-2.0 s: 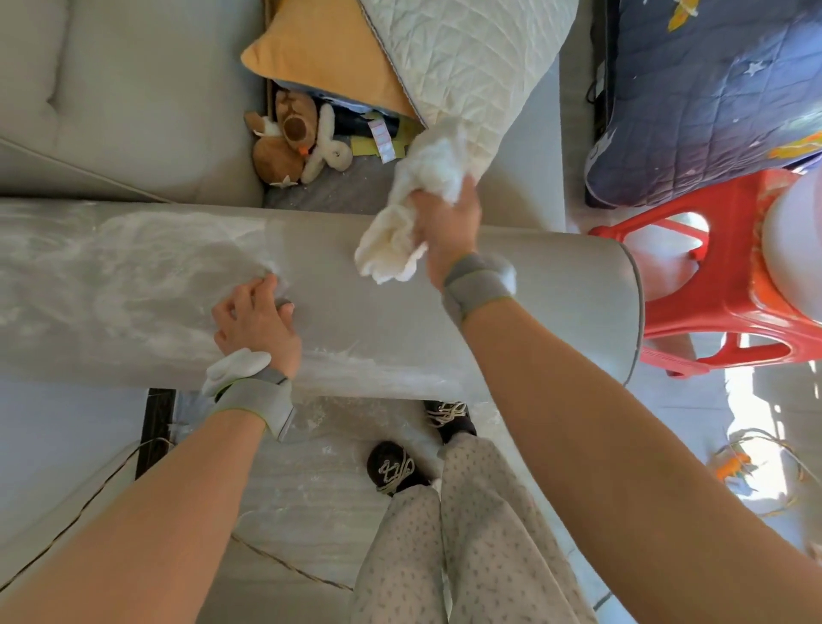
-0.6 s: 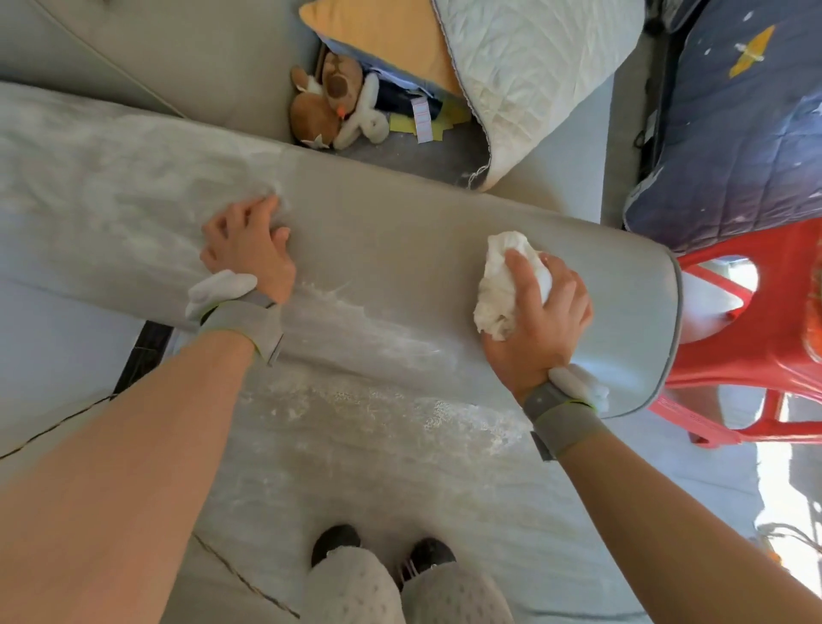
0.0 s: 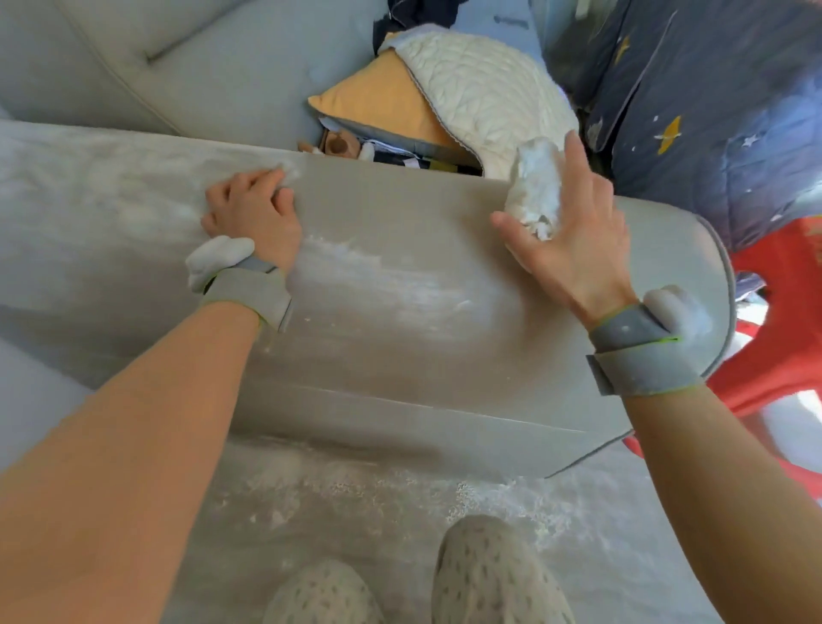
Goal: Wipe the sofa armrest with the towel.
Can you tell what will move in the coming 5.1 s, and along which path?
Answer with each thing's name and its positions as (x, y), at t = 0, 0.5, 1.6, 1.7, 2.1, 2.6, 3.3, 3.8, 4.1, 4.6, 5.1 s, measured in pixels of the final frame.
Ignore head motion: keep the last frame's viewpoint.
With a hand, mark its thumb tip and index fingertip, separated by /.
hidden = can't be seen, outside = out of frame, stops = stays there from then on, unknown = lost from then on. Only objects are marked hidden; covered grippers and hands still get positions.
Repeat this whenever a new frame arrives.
white towel: (536, 190) (546, 230) (492, 343) (420, 362) (480, 328) (346, 274) (421, 201) (362, 198) (271, 222) (280, 211) (173, 180)
left hand: (281, 187)/(277, 168) (278, 180)/(277, 166) (276, 184)/(280, 178) (276, 185)/(279, 181) (273, 184)/(277, 185) (241, 226)/(212, 180) (244, 232)/(215, 192) (234, 225)/(218, 195) (185, 215)/(184, 180) (193, 216)/(182, 179) (144, 206)/(165, 182)
right hand: (494, 211)/(575, 128) (520, 266)/(576, 212) (470, 357)/(503, 340) (403, 375)/(436, 349) (460, 346)/(504, 308) (359, 278)/(357, 251) (409, 194)/(431, 128) (354, 214)/(364, 190) (273, 245)/(282, 227) (271, 206)/(284, 179) (172, 213)/(191, 168)

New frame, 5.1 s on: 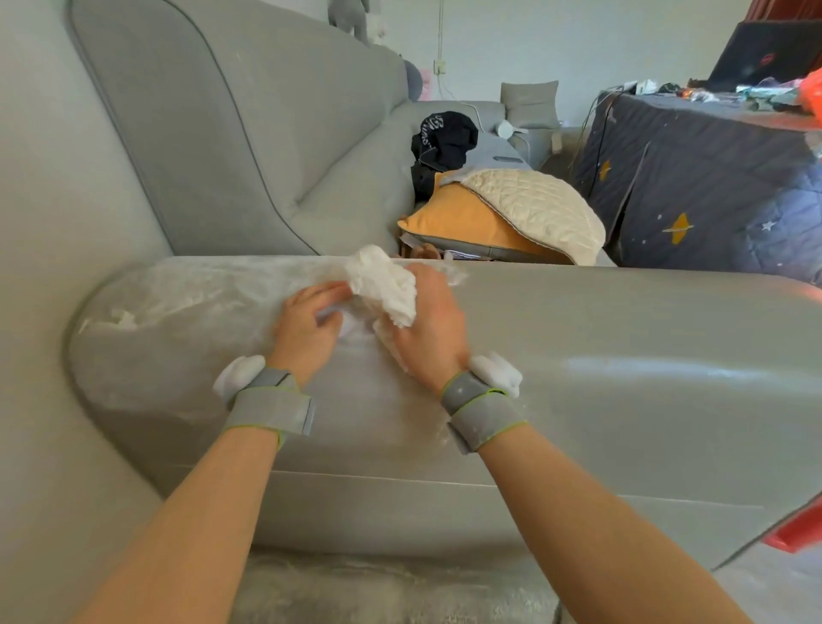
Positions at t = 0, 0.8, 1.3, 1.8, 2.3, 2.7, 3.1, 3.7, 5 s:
white towel: (384, 288) (550, 399) (378, 472) (525, 434) (428, 493) (407, 429) (363, 482) (447, 388) (414, 395)
left hand: (340, 314)/(350, 293) (362, 310)/(351, 293) (359, 312)/(353, 291) (356, 310)/(352, 291) (357, 310)/(353, 289) (353, 315)/(350, 289) (349, 318)/(348, 288) (374, 337)/(391, 329) (406, 380)/(400, 383)
right hand: (383, 316)/(395, 278) (548, 413)/(570, 378) (396, 478)/(389, 444) (529, 437)/(546, 419) (434, 484)/(439, 461) (415, 433)/(421, 406) (373, 469)/(364, 446) (452, 379)/(434, 354) (422, 374)/(411, 370)

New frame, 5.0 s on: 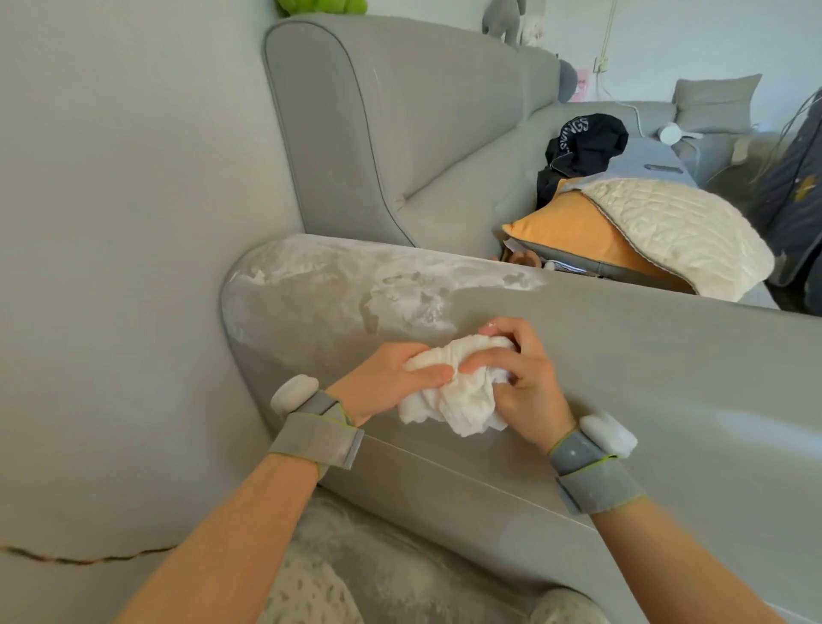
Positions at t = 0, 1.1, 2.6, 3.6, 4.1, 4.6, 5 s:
white towel: (457, 383) (464, 309) (449, 315) (376, 424) (369, 400) (391, 466) (419, 295)
left hand: (453, 368)/(450, 370) (413, 334)/(420, 321) (340, 306)/(330, 279) (338, 305)/(327, 279) (339, 305)/(327, 279) (335, 306)/(325, 277) (325, 306)/(323, 276)
right hand: (467, 365)/(457, 359) (441, 295)/(476, 267) (429, 353)/(452, 313) (395, 434)/(382, 428) (389, 418)/(371, 401) (408, 491)/(386, 468) (412, 337)/(425, 298)

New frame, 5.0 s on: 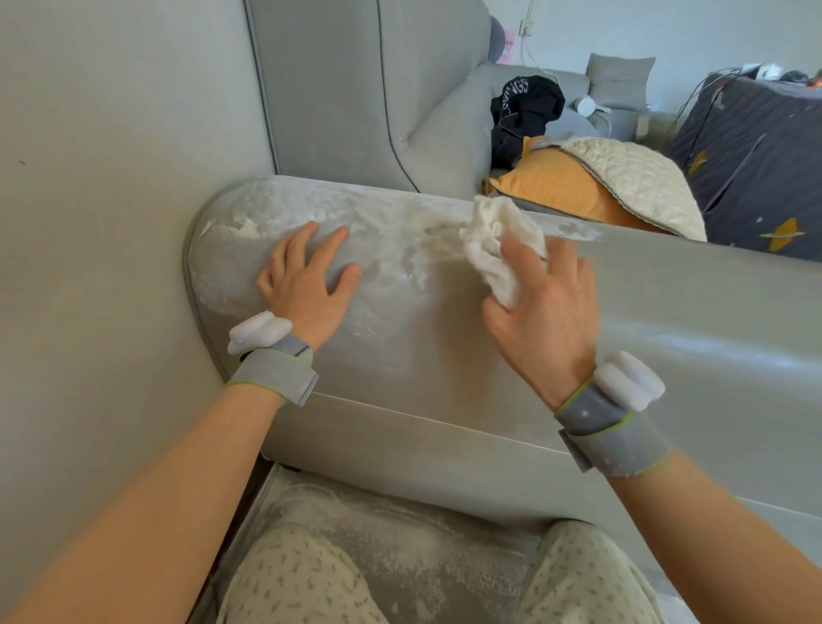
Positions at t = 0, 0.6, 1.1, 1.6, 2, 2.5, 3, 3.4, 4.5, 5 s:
white towel: (498, 244) (391, 253) (334, 261) (421, 315) (352, 320) (366, 335) (243, 305) (288, 348) (215, 282) (546, 192)
left hand: (352, 263)/(343, 226) (285, 274)/(224, 247) (262, 288)/(215, 251) (242, 307)/(204, 279) (229, 308)/(211, 285) (211, 301)/(201, 280) (190, 305)/(217, 292) (178, 322)/(212, 310) (197, 346)/(215, 337) (428, 272)/(374, 233)
right hand: (495, 294)/(499, 248) (391, 301)/(393, 256) (336, 322)/(337, 276) (408, 354)/(414, 306) (339, 366)/(344, 319) (366, 371)/(358, 327) (256, 347)/(246, 314) (332, 373)/(293, 361) (242, 302)/(217, 289) (551, 164)/(541, 142)

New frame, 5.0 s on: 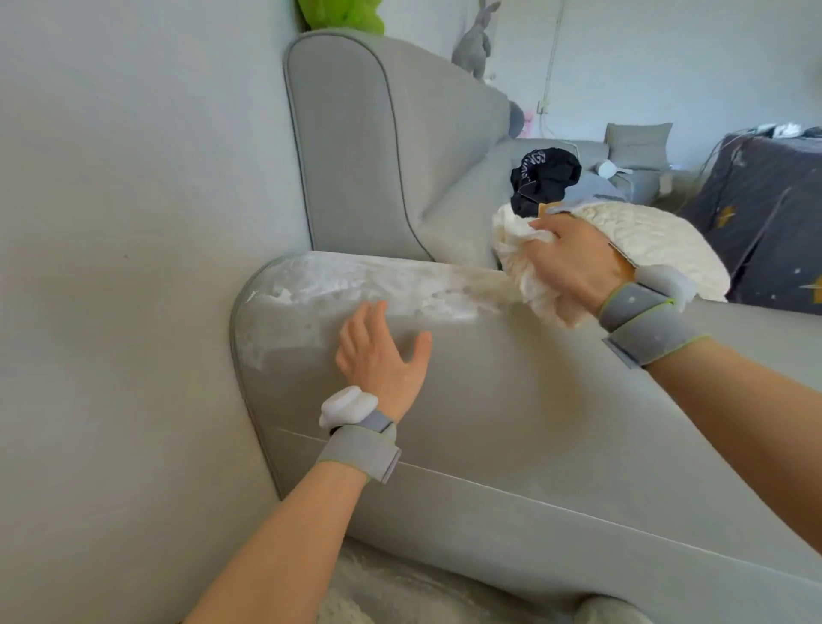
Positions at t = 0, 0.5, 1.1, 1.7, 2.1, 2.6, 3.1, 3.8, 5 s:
white towel: (529, 261) (615, 288) (481, 278) (433, 279) (439, 275) (445, 275) (582, 263) (521, 258) (494, 259)
left hand: (425, 332)/(381, 300) (455, 339)/(375, 309) (450, 344)/(374, 308) (446, 343)/(374, 315) (451, 335)/(377, 324) (440, 358)/(373, 318) (470, 337)/(375, 327) (474, 341)/(372, 325) (475, 348)/(370, 332)
right hand: (529, 239)/(522, 219) (589, 278)/(601, 263) (478, 270)/(478, 258) (431, 280)/(437, 267) (434, 287)/(442, 278) (442, 283)/(443, 275) (579, 258)/(579, 261) (519, 250)/(511, 254) (500, 250)/(491, 256)

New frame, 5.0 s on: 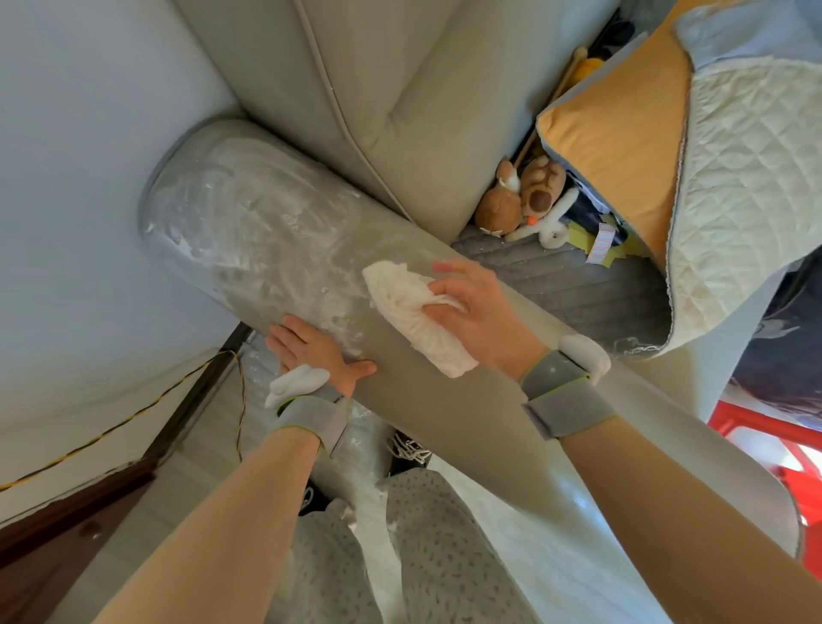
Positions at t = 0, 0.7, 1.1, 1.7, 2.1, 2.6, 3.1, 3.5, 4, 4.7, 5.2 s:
white towel: (414, 313) (486, 321) (453, 309) (494, 274) (412, 253) (457, 265) (380, 240) (332, 211) (332, 214) (321, 202) (320, 207)
left hand: (376, 360)/(281, 316) (375, 361)/(280, 315) (372, 359)/(285, 316) (304, 309)/(247, 294) (270, 230)/(192, 179) (277, 229)/(191, 183) (273, 233)/(197, 183) (278, 230)/(199, 184) (276, 230)/(196, 180) (276, 231)/(197, 181) (266, 211)/(204, 189)
right hand: (425, 303)/(420, 294) (538, 292)/(523, 252) (428, 363)/(471, 315) (491, 262)/(507, 238) (406, 238)/(407, 219) (453, 257)/(470, 239) (373, 209)/(380, 210) (331, 169)/(340, 187) (328, 169)/(339, 173) (307, 153)/(317, 155) (296, 161)/(297, 173)

